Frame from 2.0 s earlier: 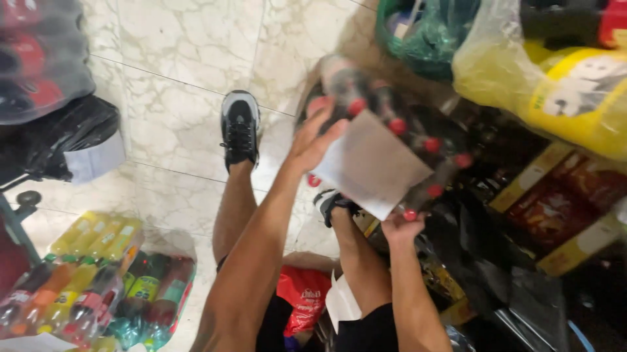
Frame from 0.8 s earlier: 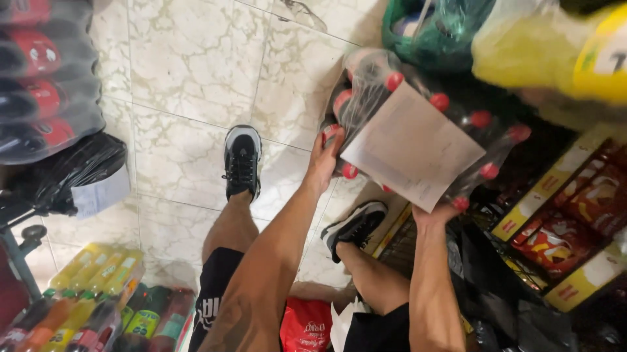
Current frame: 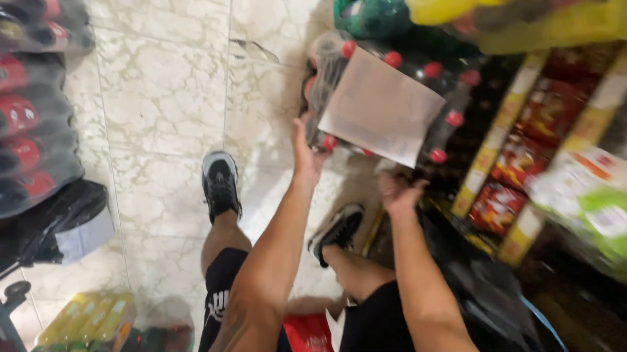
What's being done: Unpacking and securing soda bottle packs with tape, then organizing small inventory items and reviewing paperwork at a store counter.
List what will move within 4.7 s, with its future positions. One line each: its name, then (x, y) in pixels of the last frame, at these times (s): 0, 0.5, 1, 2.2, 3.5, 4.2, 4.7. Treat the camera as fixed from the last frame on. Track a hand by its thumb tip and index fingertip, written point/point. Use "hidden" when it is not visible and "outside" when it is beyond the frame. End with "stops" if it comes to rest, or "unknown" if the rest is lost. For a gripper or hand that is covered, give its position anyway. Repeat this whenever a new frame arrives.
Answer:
shrink-wrapped pack of red-capped cola bottles with paper note: (386, 103) (354, 120) stops
left hand: (299, 115)/(309, 117) (71, 308)/(76, 279) outside unknown
right hand: (422, 178)/(401, 168) (325, 311)/(328, 285) outside outside outside outside outside

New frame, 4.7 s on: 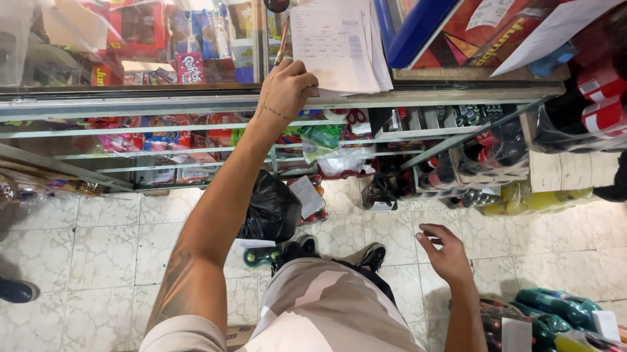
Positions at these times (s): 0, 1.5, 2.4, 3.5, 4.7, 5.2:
white handwritten invoice sheet: (331, 49) (379, 172) (375, 166) (330, 51) (351, 60) (351, 60)
left hand: (316, 85)/(313, 87) (351, 188)/(351, 183) (342, 170)/(343, 172) (295, 62)/(295, 65) (281, 106)/(276, 103) (269, 128)/(262, 129)
right hand: (419, 236)/(419, 228) (401, 194)/(403, 188) (411, 187)/(414, 180) (481, 169)/(480, 152) unknown

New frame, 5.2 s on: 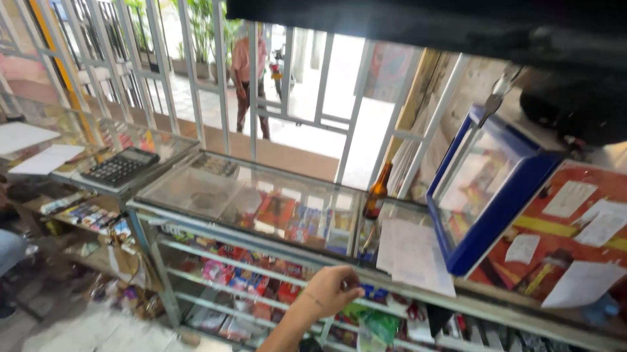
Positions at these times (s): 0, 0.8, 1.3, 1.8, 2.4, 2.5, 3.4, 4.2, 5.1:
white divided cigarette tray: (537, 328) (537, 328) outside outside outside stops
left hand: (364, 288)/(357, 288) outside outside outside outside outside outside outside outside

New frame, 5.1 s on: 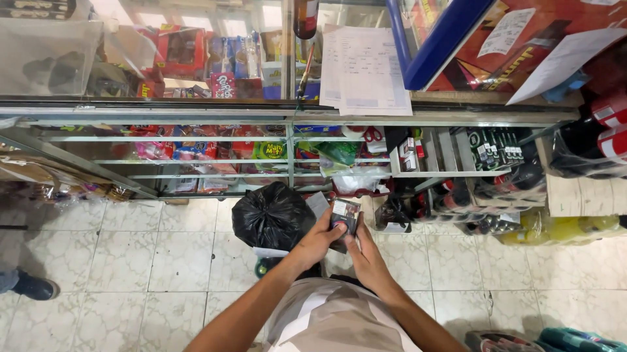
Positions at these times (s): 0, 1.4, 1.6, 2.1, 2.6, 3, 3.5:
black and purple cigarette packs: (344, 220) (233, 54) (235, 55) (234, 51) (243, 53) (438, 242) outside
left hand: (343, 222)/(341, 201) (246, 68)/(217, 46) (244, 70)/(219, 46) (245, 66)/(219, 46) (255, 68)/(233, 46) (430, 253)/(430, 213) outside/(449, 330)
right hand: (349, 236)/(356, 210) (406, 306)/(405, 315) (403, 304)/(402, 312) (410, 331)/(399, 315) (407, 327)/(400, 317) (463, 275)/(436, 255) outside

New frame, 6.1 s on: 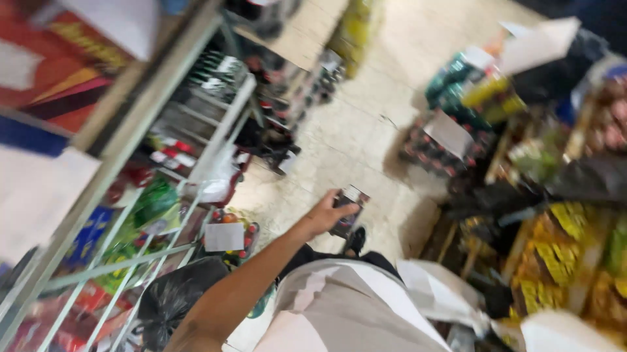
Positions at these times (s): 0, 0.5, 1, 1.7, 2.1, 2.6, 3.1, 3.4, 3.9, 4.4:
black and purple cigarette packs: (348, 210) (350, 221) (351, 230) (384, 215) (408, 212) (430, 218) (415, 234) (403, 228) (395, 235) (387, 227)
small black plastic bag: hidden hidden hidden (391, 191) (418, 169) (426, 186) (431, 206) (410, 184) (406, 199) (398, 189)
left hand: (361, 207)/(346, 195) (363, 217)/(349, 203) (358, 235)/(360, 220) (396, 227)/(389, 203) (421, 229)/(410, 203) (448, 227)/(423, 204) (424, 244)/(404, 215) (413, 234)/(393, 211) (411, 243)/(387, 215) (406, 231)/(369, 206)

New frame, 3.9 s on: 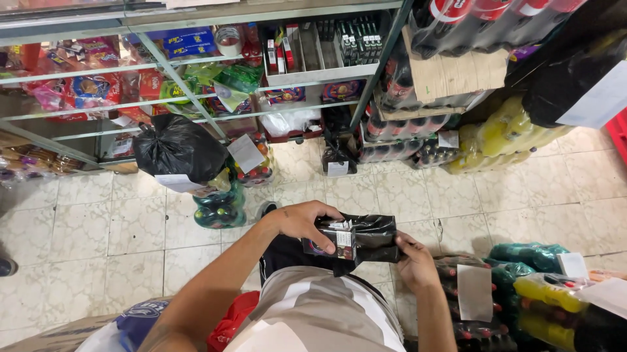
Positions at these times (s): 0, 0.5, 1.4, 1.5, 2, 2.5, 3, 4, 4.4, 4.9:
black and purple cigarette packs: (331, 239) (334, 228) (340, 227) (335, 221) (334, 223) (330, 240) (331, 224) (325, 214) (330, 224) (328, 205)
small black plastic bag: (372, 240) (376, 225) (368, 233) (373, 222) (369, 236) (376, 225) (384, 214) (381, 199) (379, 205) (388, 215)
left hand: (333, 250)/(345, 226) (340, 237)/(342, 207) (347, 227)/(355, 222) (339, 218)/(345, 218) (332, 224)/(347, 222) (334, 249)/(337, 221) (336, 235)/(340, 215) (319, 230)/(339, 208) (330, 240)/(338, 210) (307, 203)/(359, 188)
right hand: (397, 239)/(392, 231) (395, 233)/(398, 222) (384, 235)/(386, 219) (400, 233)/(403, 214) (392, 245)/(385, 228) (403, 236)/(406, 212) (410, 219)/(409, 214) (415, 220)/(435, 193) (420, 237)/(422, 192) (421, 236)/(421, 190)

